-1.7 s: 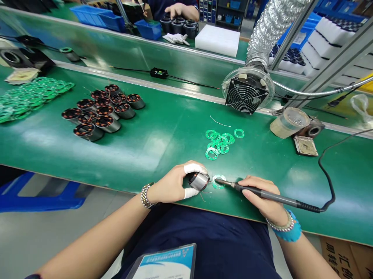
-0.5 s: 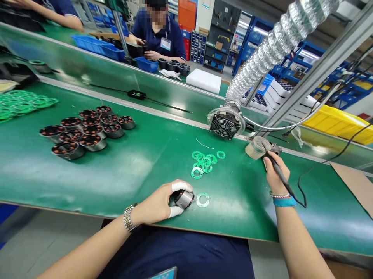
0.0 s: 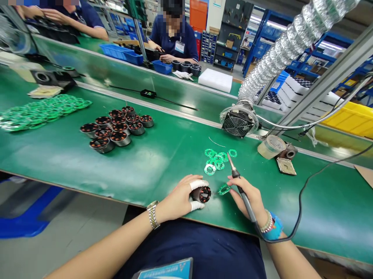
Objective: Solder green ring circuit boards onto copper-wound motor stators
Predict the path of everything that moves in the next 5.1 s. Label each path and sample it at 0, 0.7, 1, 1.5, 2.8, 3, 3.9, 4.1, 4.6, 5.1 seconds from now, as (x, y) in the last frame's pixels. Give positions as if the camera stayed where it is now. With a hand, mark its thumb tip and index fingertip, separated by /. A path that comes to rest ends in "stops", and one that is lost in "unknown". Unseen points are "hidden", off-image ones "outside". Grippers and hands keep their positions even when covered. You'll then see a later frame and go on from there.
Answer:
soldering iron: (244, 195) (236, 194) (235, 192) (229, 190) (218, 187) (216, 188) (220, 187) stops
copper-wound motor stator: (202, 195) (197, 194) (197, 194) (197, 194) (191, 197) (191, 197) (198, 194) stops
green ring circuit board: (224, 189) (218, 187) (215, 189) (212, 182) (203, 190) (201, 192) (196, 195) (195, 195) stops
left hand: (203, 206)/(208, 186) (200, 207)/(202, 183) (202, 208)/(199, 183) (201, 204)/(200, 187) (197, 203)/(193, 184) (197, 203)/(193, 185) (192, 201)/(198, 195) stops
right hand: (232, 190)/(228, 183) (222, 187)/(223, 176) (217, 195)/(220, 179) (208, 189)/(210, 176) (199, 200)/(202, 178) (196, 203)/(198, 181) (205, 188)/(201, 177) (209, 183)/(205, 174) (206, 191)/(206, 177) (205, 193)/(207, 176)

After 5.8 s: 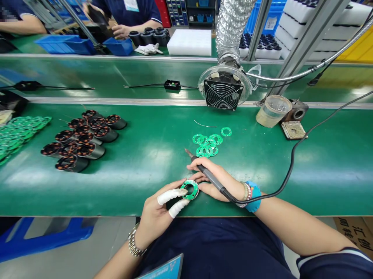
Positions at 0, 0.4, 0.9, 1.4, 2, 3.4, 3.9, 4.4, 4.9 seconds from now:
soldering iron: (213, 179) (213, 177) (209, 197) (210, 195) (209, 196) (221, 212) (232, 204) (209, 199) (209, 200)
left hand: (185, 200)/(188, 193) (186, 200)/(188, 193) (175, 200)/(178, 183) (165, 196)/(171, 193) (174, 195)/(180, 184) (182, 191)/(181, 192) (181, 190)/(181, 192) (181, 190)/(181, 190) (186, 204)/(188, 204)
right hand: (197, 186)/(191, 169) (196, 182)/(192, 166) (193, 199)/(184, 186) (194, 197)/(186, 185) (193, 198)/(184, 185) (201, 200)/(188, 196) (206, 199)/(196, 198) (195, 196)/(183, 189) (194, 200)/(185, 186)

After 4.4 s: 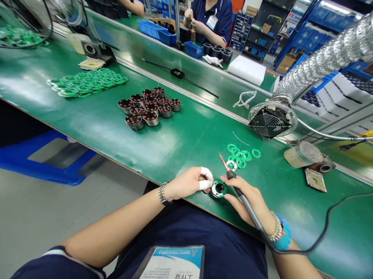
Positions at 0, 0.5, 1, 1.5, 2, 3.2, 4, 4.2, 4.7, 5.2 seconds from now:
soldering iron: (246, 204) (240, 206) (235, 215) (274, 224) (273, 226) (238, 209) (240, 212) (236, 213) (259, 232) (271, 238)
left hand: (214, 185)/(212, 186) (215, 199)/(214, 200) (216, 194)/(214, 195) (213, 195)/(212, 196) (213, 194)/(212, 196) (213, 204)/(212, 196) (218, 198)/(215, 198) (220, 198)/(216, 197) (216, 196)/(213, 199) (214, 197)/(212, 198)
right hand: (230, 196)/(225, 186) (222, 199)/(222, 184) (223, 200)/(215, 194) (246, 211)/(241, 201) (243, 212)/(235, 207) (222, 202)/(225, 187) (223, 203)/(226, 189) (224, 198)/(218, 193) (236, 211)/(232, 206) (244, 223)/(236, 216)

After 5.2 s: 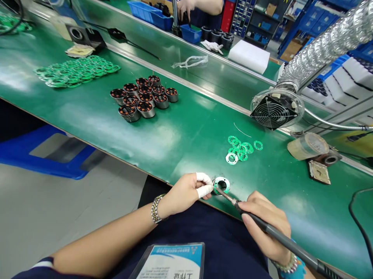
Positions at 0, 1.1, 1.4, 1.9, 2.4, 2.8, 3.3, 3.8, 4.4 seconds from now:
soldering iron: (274, 232) (251, 209) (246, 204) (245, 200) (243, 200) stops
left hand: (214, 189)/(212, 191) (215, 189)/(212, 192) (216, 190)/(212, 191) (213, 188)/(211, 190) (204, 192)/(210, 187) (211, 189)/(210, 196) (210, 187)/(211, 188) (202, 199)/(215, 190) (209, 183)/(208, 190)

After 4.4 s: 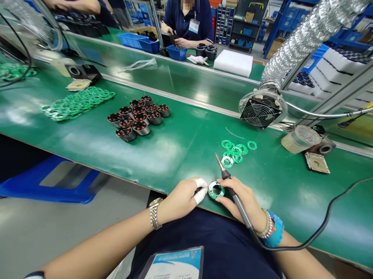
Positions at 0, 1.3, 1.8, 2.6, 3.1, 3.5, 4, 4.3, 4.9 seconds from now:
soldering iron: (239, 204) (236, 201) (242, 200) (236, 207) (236, 209) (236, 208) (234, 210) (233, 211) (248, 175)
copper-wound motor stator: (216, 191) (216, 190) (217, 191) (216, 192) (216, 192) (216, 192) (215, 191) (214, 191) (214, 175)
green ring circuit board: (217, 190) (216, 188) (217, 189) (217, 191) (217, 191) (217, 191) (216, 190) (215, 190) (215, 174)
left hand: (206, 189)/(207, 195) (211, 188)/(208, 187) (209, 186)/(207, 191) (205, 190)/(206, 193) (204, 190)/(204, 192) (205, 190)/(209, 192) (210, 189)/(206, 190) (202, 198)/(211, 191) (217, 184)/(217, 170)
right hand: (219, 199)/(219, 187) (218, 198)/(218, 189) (222, 197)/(221, 184) (219, 201)/(217, 193) (219, 201)/(217, 193) (218, 200)/(218, 193) (217, 201)/(216, 195) (216, 200)/(214, 192) (237, 168)/(237, 160)

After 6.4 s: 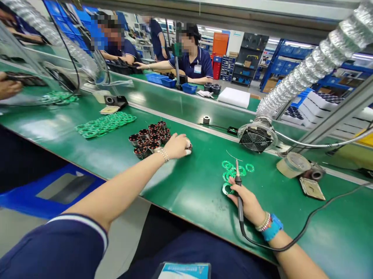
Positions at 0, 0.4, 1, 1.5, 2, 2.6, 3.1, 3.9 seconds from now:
soldering iron: (240, 198) (237, 222) (236, 221) (233, 224) (234, 230) (255, 228) (277, 234) (262, 220)
copper-wound motor stator: (188, 147) (202, 207) (204, 211) (207, 214) (207, 214) (209, 208) (202, 206) (204, 203)
green ring circuit board: (227, 189) (222, 211) (221, 212) (221, 214) (220, 210) stops
left hand: (190, 153)/(188, 151) (197, 224)/(201, 185) (203, 222)/(208, 203) (206, 225)/(214, 207) (214, 226)/(210, 213) (212, 220)/(211, 199) (199, 211)/(209, 199) (201, 205)/(210, 199)
right hand: (231, 197)/(228, 189) (225, 217)/(221, 211) (222, 214)/(220, 205) (222, 219)/(218, 215) (225, 218)/(217, 218) (245, 217)/(241, 212) (257, 220)/(254, 211) (242, 216)/(237, 212)

